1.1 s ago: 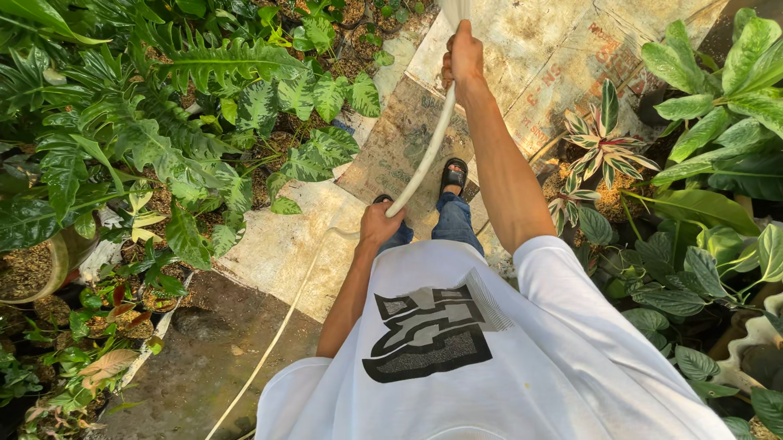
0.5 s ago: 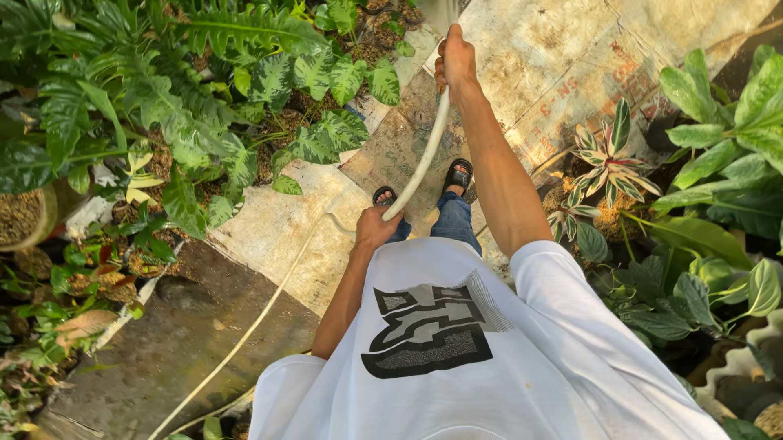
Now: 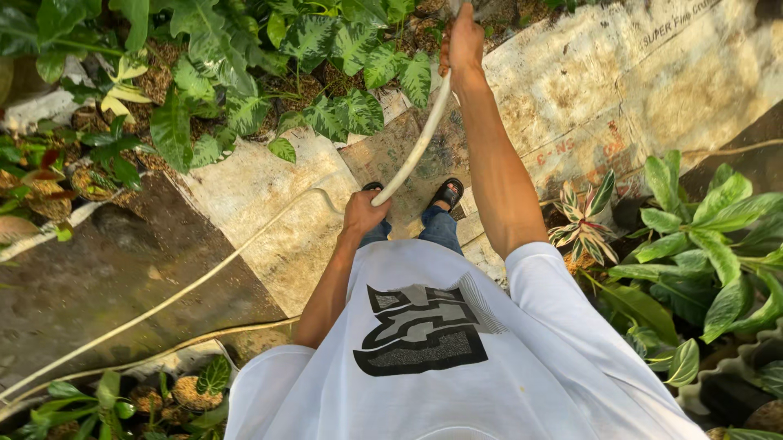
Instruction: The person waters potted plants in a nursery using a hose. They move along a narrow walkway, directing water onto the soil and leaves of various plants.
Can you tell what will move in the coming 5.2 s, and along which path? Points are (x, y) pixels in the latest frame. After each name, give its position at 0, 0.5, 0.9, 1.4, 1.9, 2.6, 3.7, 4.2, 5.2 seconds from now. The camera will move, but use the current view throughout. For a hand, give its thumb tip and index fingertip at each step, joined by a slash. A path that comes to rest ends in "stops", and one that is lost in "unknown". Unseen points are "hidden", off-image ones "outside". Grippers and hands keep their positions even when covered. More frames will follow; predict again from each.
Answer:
white garden hose: (423, 141) (415, 138) (394, 125) (398, 114) (391, 110) (388, 100) (412, 140) (444, 168) (428, 192)
left hand: (388, 199)/(383, 201) (390, 203)/(387, 206) (379, 194)/(377, 197) (381, 183)/(379, 191) (378, 180)/(376, 183) (374, 170)/(373, 174) (386, 203)/(382, 203) (395, 215)/(391, 216) (379, 235)/(376, 232)
right hand: (470, 6)/(455, 38) outside/(424, 29) outside/(395, 7) outside outside outside (439, 10)/(429, 38) (510, 71)/(494, 88) (483, 102)/(473, 119)

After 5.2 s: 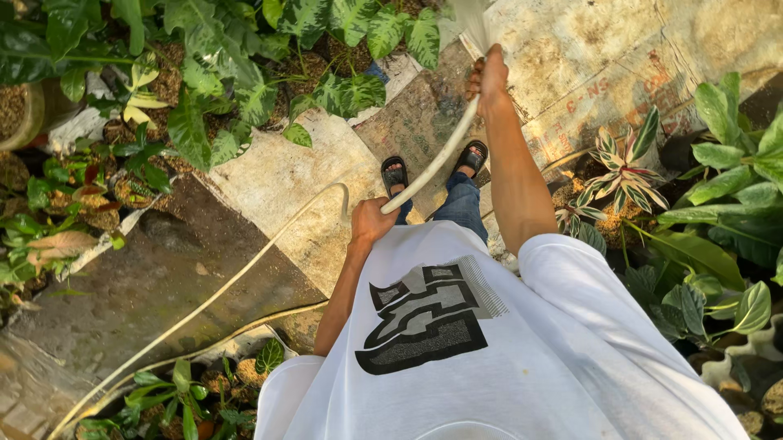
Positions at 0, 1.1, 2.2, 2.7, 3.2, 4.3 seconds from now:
white garden hose: (443, 156) (501, 165) (512, 152) (515, 168) (522, 176) (529, 173)
left hand: (397, 208)/(394, 205) (435, 186)/(424, 186) (444, 177)/(435, 178) (449, 183)/(440, 181) (454, 187)/(444, 185) (460, 185)/(450, 184)
right hand: (494, 48)/(484, 69) (622, 104)/(596, 114) (637, 89)/(607, 101) (646, 125)/(614, 129) (651, 144)/(621, 146) (666, 142)/(634, 146)

